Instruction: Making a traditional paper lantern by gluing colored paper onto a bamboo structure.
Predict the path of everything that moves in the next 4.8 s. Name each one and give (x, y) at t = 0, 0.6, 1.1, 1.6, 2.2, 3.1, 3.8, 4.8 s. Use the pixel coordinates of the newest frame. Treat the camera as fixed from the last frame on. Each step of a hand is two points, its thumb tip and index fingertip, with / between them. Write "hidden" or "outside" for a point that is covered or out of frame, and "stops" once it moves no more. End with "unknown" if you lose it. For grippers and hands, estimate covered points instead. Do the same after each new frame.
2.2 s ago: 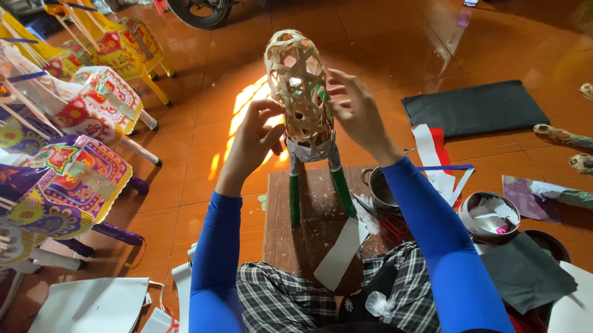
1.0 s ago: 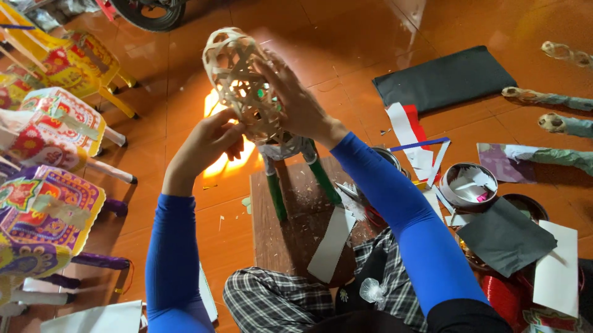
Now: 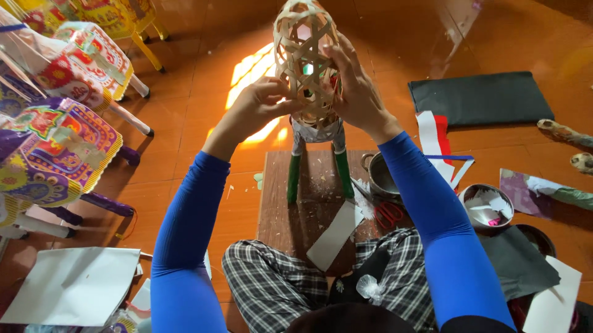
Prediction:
woven bamboo horse frame with green legs: (311, 83) (314, 82) (315, 81) (315, 80) (313, 82) (311, 83) (307, 89) (314, 105)
left hand: (298, 107)/(298, 102) (302, 97)/(303, 99) (303, 95)/(294, 92) (301, 91)/(282, 76) (302, 93)/(272, 53) (298, 95)/(263, 47) (283, 113)/(263, 79) (299, 187)/(297, 186)
right hand: (323, 80)/(329, 46) (317, 85)/(336, 38) (322, 86)/(335, 39) (321, 86)/(334, 39) (323, 86)/(333, 41) (333, 89)/(334, 41) (341, 100)/(359, 53) (386, 231)/(386, 227)

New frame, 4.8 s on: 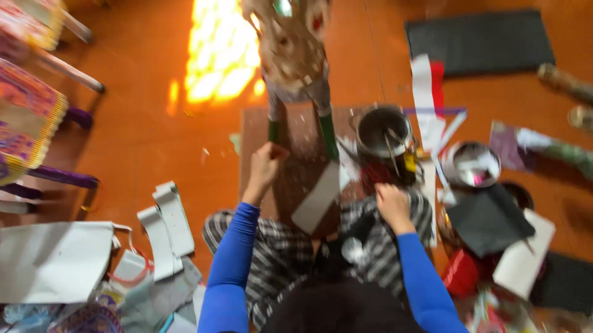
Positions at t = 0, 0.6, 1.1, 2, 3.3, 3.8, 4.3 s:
green paper strip with white back: (317, 198) (317, 198) (331, 198) (310, 189) (310, 195) (308, 180) (310, 190)
thin glue brush: (392, 155) (396, 141) (380, 153) (361, 169) (303, 188) (304, 210) (296, 163)
left hand: (286, 153)/(283, 151) (312, 215)/(304, 208) (308, 207)/(308, 202) (305, 206)/(308, 203) (311, 214)/(312, 211) (305, 199)/(313, 197) (306, 207)/(312, 207)
right hand: (377, 191)/(377, 187) (390, 157)/(398, 147) (384, 180)/(387, 167) (374, 191)/(372, 190) (333, 214)/(326, 204) (339, 238)/(333, 229) (319, 190)/(317, 180)

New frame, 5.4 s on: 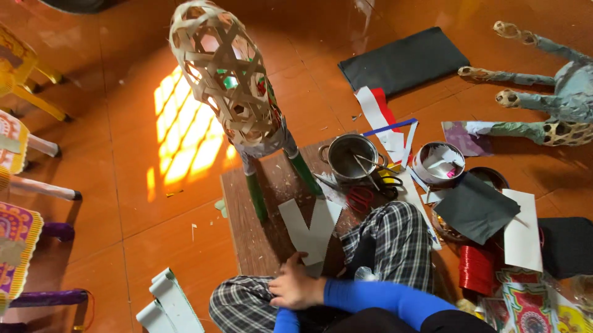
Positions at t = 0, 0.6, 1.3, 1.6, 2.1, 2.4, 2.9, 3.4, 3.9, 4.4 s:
woven bamboo horse frame with green legs: (243, 102) (243, 102) (243, 102) (243, 102) (243, 102) (209, 122) (217, 115) (216, 115) (215, 107) (215, 114)
green paper strip with white back: (296, 228) (286, 219) (294, 214) (262, 200) (249, 160) (247, 165) (255, 162) (254, 160) (253, 152) (253, 154)
left hand: (297, 249)/(301, 240) (290, 244)/(291, 232) (287, 220)/(284, 213) (233, 209)/(229, 207) (204, 160)/(213, 157) (203, 156)/(207, 156) (218, 147)/(213, 154) (199, 145)/(202, 138) (216, 155)/(206, 148) (215, 149)/(225, 139)
right hand: (275, 291)/(279, 284) (312, 269)/(323, 271) (305, 219)/(301, 207) (308, 190)/(304, 186) (275, 122)/(271, 126) (267, 127)/(266, 134) (269, 127)/(265, 134) (267, 124)/(269, 120) (277, 132)/(270, 120) (273, 138)/(257, 117)

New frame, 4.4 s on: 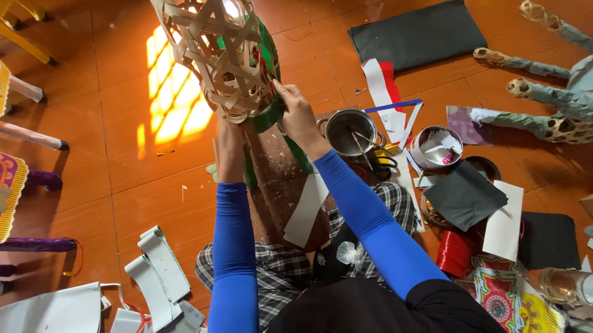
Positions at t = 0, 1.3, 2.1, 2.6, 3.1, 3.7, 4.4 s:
woven bamboo horse frame with green legs: (233, 69) (262, 108) stops
green paper strip with white back: (306, 210) (305, 206) (285, 208) (278, 199) (282, 200) (279, 199) (288, 182)
thin glue brush: (361, 151) (350, 156) (298, 198) (305, 228) (316, 226) (301, 185) (357, 151)
left hand: (227, 108)/(238, 99) (292, 224)/(289, 221) (291, 226)/(291, 225) (290, 224)/(294, 221) (287, 221)/(294, 218) (287, 234)/(283, 218) (279, 188)/(275, 182)
right hand: (289, 104)/(275, 78) (359, 178)/(358, 170) (319, 211)/(308, 201) (327, 237)/(318, 229) (330, 235)/(324, 228) (314, 198)/(310, 189) (301, 189)/(293, 170)

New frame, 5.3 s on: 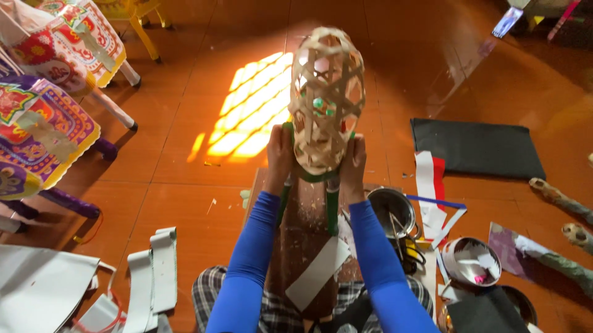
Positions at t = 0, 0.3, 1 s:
woven bamboo horse frame with green legs: (322, 120) (325, 120) (296, 106)
green paper strip with white back: (313, 178) (302, 171) (279, 150)
left hand: (287, 129)/(288, 134) (288, 127)/(290, 125) (251, 165)/(239, 154)
right hand: (350, 138)/(344, 144) (351, 139)/(342, 129) (342, 161)/(347, 152)

